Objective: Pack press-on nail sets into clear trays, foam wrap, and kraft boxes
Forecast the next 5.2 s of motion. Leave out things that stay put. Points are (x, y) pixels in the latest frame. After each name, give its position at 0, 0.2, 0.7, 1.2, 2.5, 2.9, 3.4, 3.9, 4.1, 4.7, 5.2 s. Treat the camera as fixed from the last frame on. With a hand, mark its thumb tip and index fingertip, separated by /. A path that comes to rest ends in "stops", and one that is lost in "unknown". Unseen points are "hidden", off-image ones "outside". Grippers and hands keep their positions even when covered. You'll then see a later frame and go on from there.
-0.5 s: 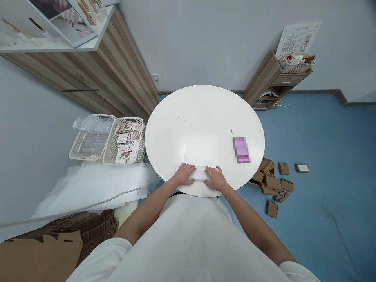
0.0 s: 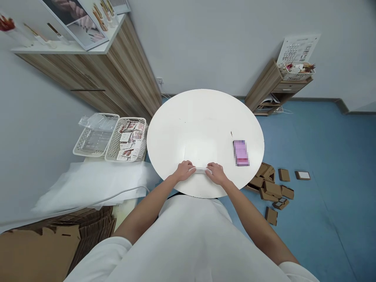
white foam wrap with nail set inside: (200, 168) (200, 167) (200, 166) (200, 166) (200, 164) (201, 164) (196, 160) (194, 161) (195, 161) (201, 159) (202, 160)
left hand: (196, 170)/(196, 169) (196, 167)/(196, 164) (194, 165)/(193, 163) (195, 176)/(196, 166) (197, 176)/(200, 165) (197, 177)/(200, 165) (197, 177)/(200, 166) (190, 167)/(179, 164) (191, 165)/(183, 164) (199, 167)/(198, 164) (201, 174)/(203, 166)
right hand: (207, 171)/(205, 171) (207, 166)/(206, 168) (207, 164)/(206, 162) (205, 176)/(204, 167) (214, 175)/(222, 169) (210, 164)/(219, 163) (202, 164)/(202, 162) (203, 169)/(199, 164) (203, 168)/(199, 164) (203, 168)/(204, 159) (203, 173)/(200, 164)

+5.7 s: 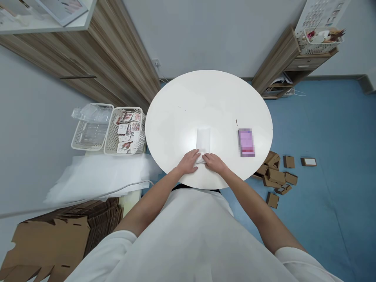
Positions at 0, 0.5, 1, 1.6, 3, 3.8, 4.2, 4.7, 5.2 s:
white foam wrap with nail set inside: (203, 151) (200, 166) (201, 161) (200, 155) (201, 155) (177, 141) (164, 135) stops
left hand: (197, 168)/(202, 155) (194, 177)/(201, 170) (196, 171)/(199, 162) (195, 158)/(195, 152) (195, 158)/(194, 154) (170, 148)/(170, 142) (156, 143)/(157, 135) (155, 143)/(155, 136) (153, 147)/(152, 141)
right hand: (207, 162)/(202, 159) (205, 182)/(200, 173) (205, 173)/(203, 165) (203, 152)/(205, 151) (208, 157)/(209, 153) (182, 145)/(181, 138) unknown

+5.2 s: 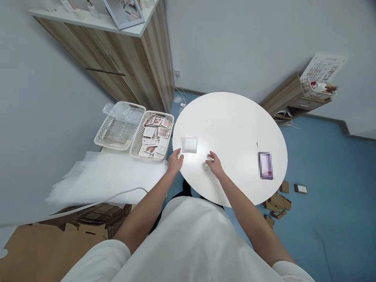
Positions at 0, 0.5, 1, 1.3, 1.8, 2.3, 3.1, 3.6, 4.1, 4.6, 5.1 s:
kraft cardboard mailer box: (56, 251) (56, 251) (56, 251) (56, 251) (69, 261) (62, 269) (67, 264) (144, 217) (227, 175) (229, 168) (227, 167)
left hand: (182, 156)/(180, 149) (186, 171)/(184, 166) (132, 245)/(124, 241) outside outside outside outside (107, 256)/(110, 238) (213, 184)/(208, 171) (214, 173)/(213, 169) (209, 173)/(206, 169)
right hand: (207, 162)/(210, 152) (214, 170)/(211, 165) (165, 212)/(161, 201) (121, 236)/(116, 226) (97, 229)/(85, 225) (78, 253)/(73, 253) (92, 248)/(81, 230) (165, 209)/(163, 195) (252, 185)/(249, 175) (250, 178)/(249, 171) (246, 178)/(251, 169)

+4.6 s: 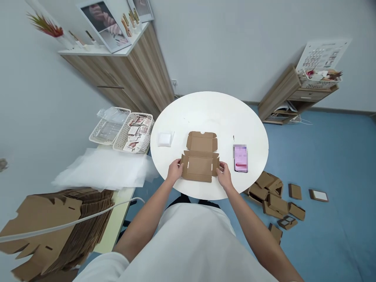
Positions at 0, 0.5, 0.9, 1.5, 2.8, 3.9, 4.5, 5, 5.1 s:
left hand: (182, 164)/(183, 160) (180, 165)/(179, 162) (181, 171)/(174, 169) (184, 170)/(179, 167) (182, 171)/(179, 168) (180, 166)/(180, 162) (179, 167)/(184, 154) (184, 162)/(183, 157) (184, 162)/(183, 158)
right hand: (218, 169)/(219, 162) (216, 170)/(223, 162) (216, 159)/(220, 153) (218, 159)/(213, 151) (204, 176)/(212, 161) (202, 178)/(208, 160) stops

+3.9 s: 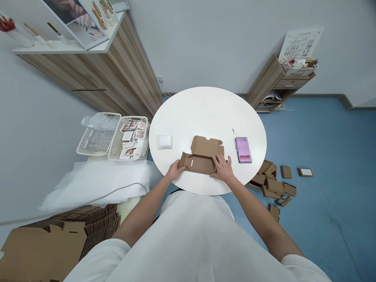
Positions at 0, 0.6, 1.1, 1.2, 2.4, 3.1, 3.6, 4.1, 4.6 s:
left hand: (186, 167)/(185, 163) (186, 167)/(188, 154) (189, 162)/(187, 156) (189, 162)/(187, 158) (191, 162)/(189, 161) (194, 179)/(196, 158) (195, 177)/(197, 156) (201, 179)/(199, 157) (203, 181)/(200, 158)

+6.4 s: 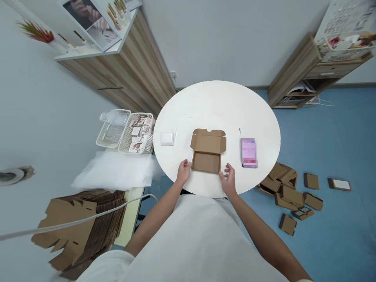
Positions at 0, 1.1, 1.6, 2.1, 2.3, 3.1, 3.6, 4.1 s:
white foam wrap with nail set inside: (167, 138) (166, 139) (174, 148) (206, 160) (207, 159) (201, 159) stops
left hand: (190, 162)/(187, 160) (166, 141)/(168, 138) (174, 150)/(175, 147) (202, 161)/(204, 159) (201, 161)/(203, 157) (186, 146)/(188, 147) (193, 140)/(193, 139) (190, 147)/(190, 144)
right hand: (221, 173)/(228, 164) (171, 143)/(173, 140) (181, 153)/(185, 148) (213, 164)/(214, 162) (213, 162)/(215, 158) (228, 152)/(228, 151) (223, 139)/(223, 139) (219, 148)/(220, 144)

